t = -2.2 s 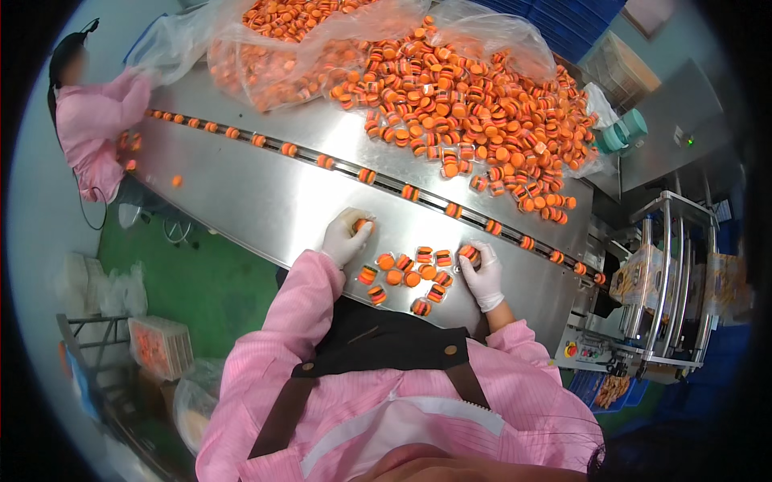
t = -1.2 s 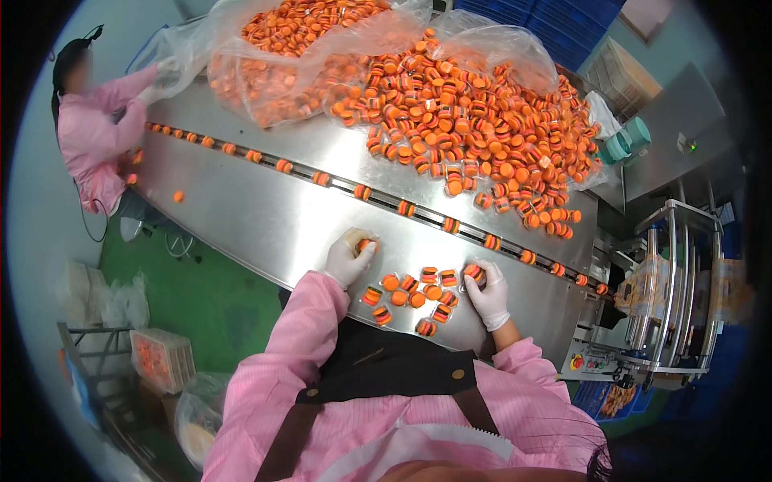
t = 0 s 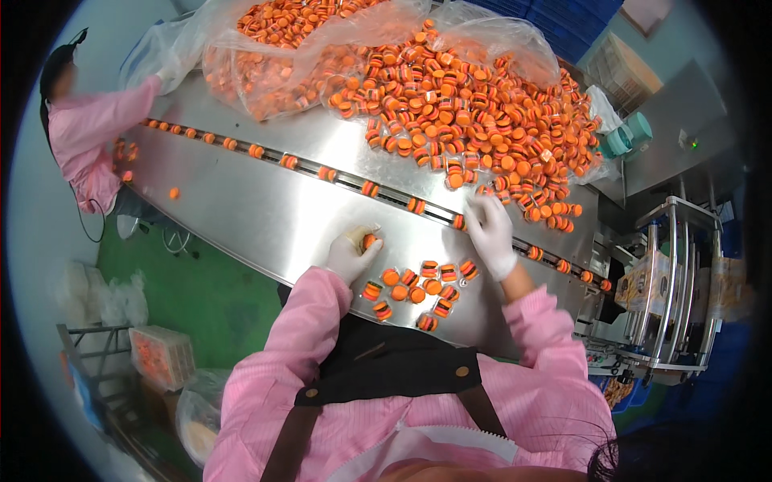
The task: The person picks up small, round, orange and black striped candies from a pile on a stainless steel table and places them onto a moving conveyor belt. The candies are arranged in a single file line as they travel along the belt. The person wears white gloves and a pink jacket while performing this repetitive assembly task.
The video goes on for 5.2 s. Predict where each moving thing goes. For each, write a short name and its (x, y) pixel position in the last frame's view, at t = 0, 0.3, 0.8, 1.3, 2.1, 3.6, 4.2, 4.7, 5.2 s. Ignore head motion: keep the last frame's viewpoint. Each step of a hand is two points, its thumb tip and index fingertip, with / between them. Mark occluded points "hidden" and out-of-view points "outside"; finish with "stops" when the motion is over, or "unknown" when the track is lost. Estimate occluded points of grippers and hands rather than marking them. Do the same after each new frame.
orange striped burger candy: hidden hidden hidden (404, 182) (405, 272) (414, 284) (416, 270) (365, 227) (358, 221)
left hand: (378, 243)/(376, 232) (381, 243)/(375, 230) (383, 245)/(372, 227) (385, 239)/(365, 208) (405, 292)/(401, 254) (403, 288)/(419, 263) (403, 282)/(402, 280) (354, 229)/(355, 231) (380, 256)/(379, 239)
right hand: (470, 213)/(471, 203) (421, 137)/(426, 135) (425, 133)/(429, 133) (409, 182)/(419, 186) (402, 275)/(395, 256) (419, 277)/(399, 269) (415, 268)/(409, 263) (419, 266)/(414, 255) (411, 280)/(402, 267)

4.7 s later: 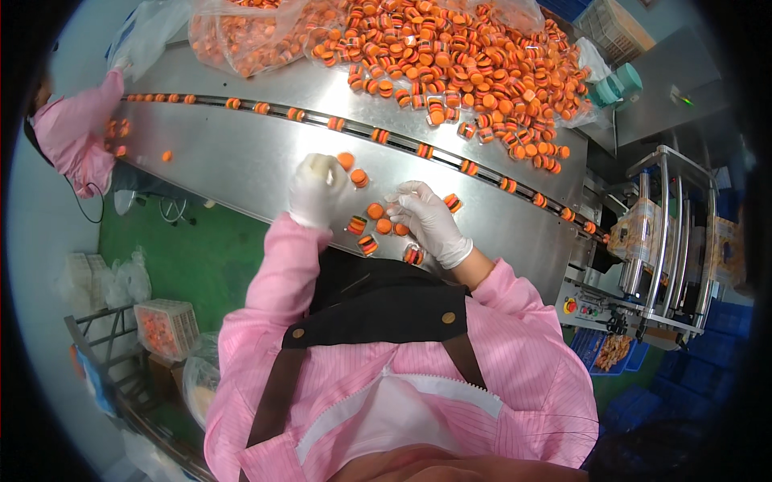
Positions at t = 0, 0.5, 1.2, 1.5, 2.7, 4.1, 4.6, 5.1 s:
orange striped burger candy: (451, 202) (451, 202) (451, 202) (451, 202) (408, 147) hidden hidden hidden
orange striped burger candy: hidden hidden hidden hidden hidden (444, 160) (460, 206) (449, 206)
left hand: (336, 165)/(336, 166) (360, 188)/(359, 172) (225, 168)/(218, 169) (262, 147)/(254, 137) (320, 162)/(320, 154) (319, 158)/(320, 151) (264, 110)/(265, 108) (347, 94)/(355, 80)
right hand: (400, 197)/(395, 188) (392, 210)/(384, 200) (440, 210)/(436, 195) (463, 200)/(463, 187) (417, 136)/(427, 124) (436, 174)/(442, 156) (468, 203)/(459, 191) (459, 200)/(446, 188)

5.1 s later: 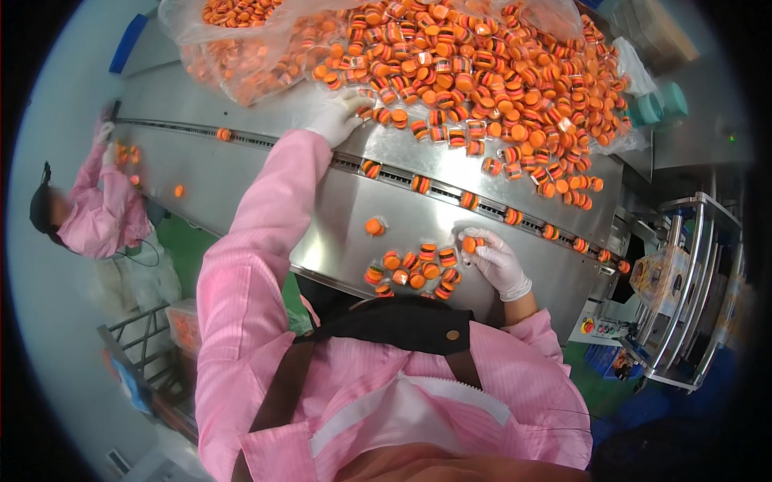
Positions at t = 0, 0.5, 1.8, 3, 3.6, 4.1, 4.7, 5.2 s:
orange striped burger candy: (470, 245) (469, 239) (466, 243) (394, 180) (573, 232) stops
orange striped burger candy: (224, 134) (224, 134) (327, 154) hidden hidden hidden hidden hidden
orange striped burger candy: hidden (396, 122) (396, 122) (396, 122) (420, 144) (336, 158) (410, 181) (410, 181)
orange striped burger candy: hidden hidden (454, 138) (454, 138) (458, 140) (426, 150) (355, 165) (355, 165)
orange striped burger candy: hidden (366, 97) (366, 97) (366, 97) (366, 97) (366, 97) (357, 116) (348, 133)
left hand: (359, 119)/(367, 102) (344, 128)/(349, 119) (314, 150)/(312, 145) (318, 134)/(314, 121) (416, 152)/(425, 141) (334, 159)/(334, 153) (388, 108)/(360, 90) (357, 110)/(350, 99)
right hand: (480, 248)/(468, 233) (477, 244)/(465, 226) (467, 250)/(459, 235) (384, 184)/(393, 174) (454, 149)/(461, 132) (425, 163)/(429, 150) (421, 144)/(438, 130) (424, 138)/(438, 125)

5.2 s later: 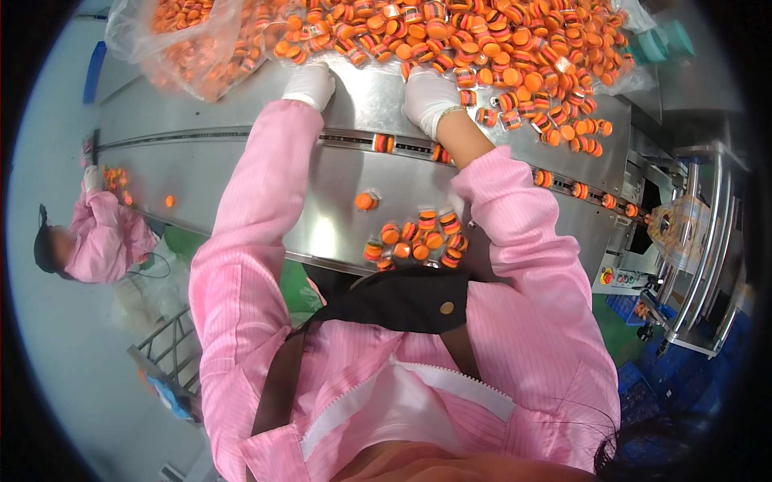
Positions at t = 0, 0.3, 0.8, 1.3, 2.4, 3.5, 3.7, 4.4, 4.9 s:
orange striped burger candy: (323, 105) (319, 118) (356, 140) (356, 140) hidden hidden hidden hidden hidden
orange striped burger candy: (408, 72) (431, 111) (436, 148) (464, 157) (464, 157) hidden hidden hidden hidden
orange striped burger candy: hidden (412, 70) (412, 70) (383, 81) (578, 187) (578, 187) (578, 187) hidden hidden
orange striped burger candy: (486, 117) (486, 117) (486, 117) (476, 123) (412, 150) hidden hidden hidden hidden
orange striped burger candy: hidden (466, 99) (466, 99) (466, 99) (458, 109) (486, 162) (486, 162) (486, 162) hidden
orange striped burger candy: hidden hidden hidden hidden (503, 130) (435, 150) (435, 150) hidden hidden
orange striped burger candy: hidden hidden hidden hidden hidden (439, 90) (423, 94) (396, 145) (396, 145)
orange striped burger candy: hidden hidden hidden hidden hidden (468, 91) (464, 96) (460, 157) (460, 157)
left hand: (331, 79)/(322, 68) (322, 121)/(322, 104) (391, 93)/(386, 67) (390, 89)/(384, 78) (437, 126)/(449, 113) (446, 99)/(433, 76) (428, 105)/(421, 84) (438, 68)/(415, 45) (374, 102)/(356, 102)
right hand: (407, 96)/(421, 80) (417, 114)/(418, 107) (434, 154)/(445, 141) (471, 132)/(476, 114) (489, 141)/(504, 118) (458, 104)/(476, 90) (452, 99)/(465, 92) (451, 120)/(459, 105) (438, 73)/(439, 64)

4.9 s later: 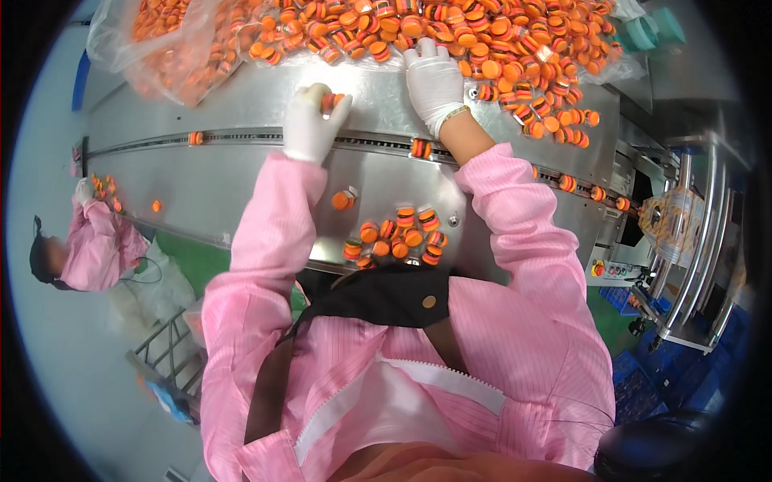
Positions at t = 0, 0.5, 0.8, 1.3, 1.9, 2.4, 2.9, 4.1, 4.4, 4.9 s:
orange striped burger candy: (330, 102) (447, 154) (447, 154) (447, 154) (447, 154) (447, 154) (447, 154) hidden hidden hidden
orange striped burger candy: hidden (435, 148) (460, 153) (502, 163) (548, 177) (548, 177) (548, 177) hidden hidden hidden
orange striped burger candy: hidden (399, 73) (399, 73) (408, 95) (406, 146) (406, 146) (406, 146) hidden hidden hidden
orange striped burger candy: hidden hidden (387, 53) (378, 53) (332, 136) (332, 136) hidden hidden hidden hidden
orange striped burger candy: hidden hidden hidden hidden (363, 86) (351, 99) hidden hidden hidden hidden
orange striped burger candy: hidden hidden hidden hidden hidden (479, 99) (415, 148) (505, 165) (505, 165) hidden
orange striped burger candy: hidden hidden hidden hidden hidden hidden hidden (353, 138) (368, 144) (368, 144)
orange striped burger candy: hidden hidden hidden hidden hidden hidden hidden (406, 102) (407, 101) (340, 115)
orange striped burger candy: hidden hidden hidden hidden hidden hidden hidden (440, 87) (437, 91) (440, 123)
left hand: (348, 100)/(330, 100) (374, 82)/(357, 67) (389, 65)/(382, 43) (384, 56)/(380, 45) (395, 129)/(376, 114) (348, 111)/(349, 97) (348, 123)/(350, 104) (350, 152)/(342, 149) (388, 114)/(397, 103) (338, 112)/(345, 104)
right hand: (414, 66)/(415, 57) (430, 153)/(443, 143) (440, 147)/(462, 140) (408, 104)/(418, 95) (457, 137)/(471, 130) (476, 104)/(488, 87) (409, 156)/(419, 142) (427, 149)/(433, 141) (442, 103)/(440, 91) (424, 102)/(424, 85)

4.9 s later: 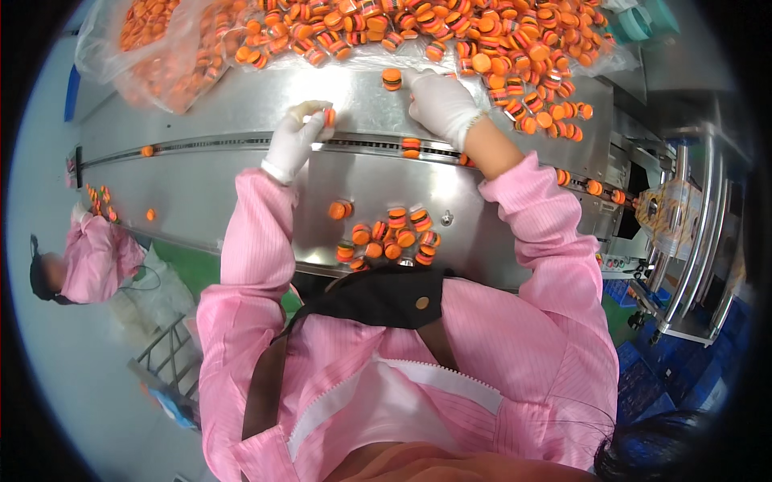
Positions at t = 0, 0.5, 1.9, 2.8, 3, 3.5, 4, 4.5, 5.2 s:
orange striped burger candy: (328, 117) (349, 143) (349, 143) hidden hidden hidden hidden hidden hidden
orange striped burger candy: (429, 121) (432, 152) hidden hidden hidden hidden hidden hidden hidden
orange striped burger candy: (392, 80) (391, 79) (449, 154) hidden hidden hidden hidden hidden hidden
orange striped burger candy: hidden hidden hidden (394, 92) (400, 98) (277, 129) (317, 140) stops
orange striped burger candy: hidden hidden hidden hidden hidden hidden hidden (462, 78) (386, 145)
left hand: (325, 115)/(333, 106) (381, 91)/(382, 68) (351, 64)/(344, 50) (377, 116)/(376, 87) (392, 110)/(405, 95) (282, 134)/(280, 127) (298, 95)/(277, 86) (294, 85)/(292, 72) (330, 96)/(316, 79)
right hand: (413, 100)/(412, 83) (438, 152)/(445, 143) (468, 64)/(487, 51) (455, 152)/(455, 143) (469, 93)/(474, 79) (445, 80)/(465, 56) (460, 76)/(465, 61) (463, 82)/(457, 70) (516, 136)/(527, 119)

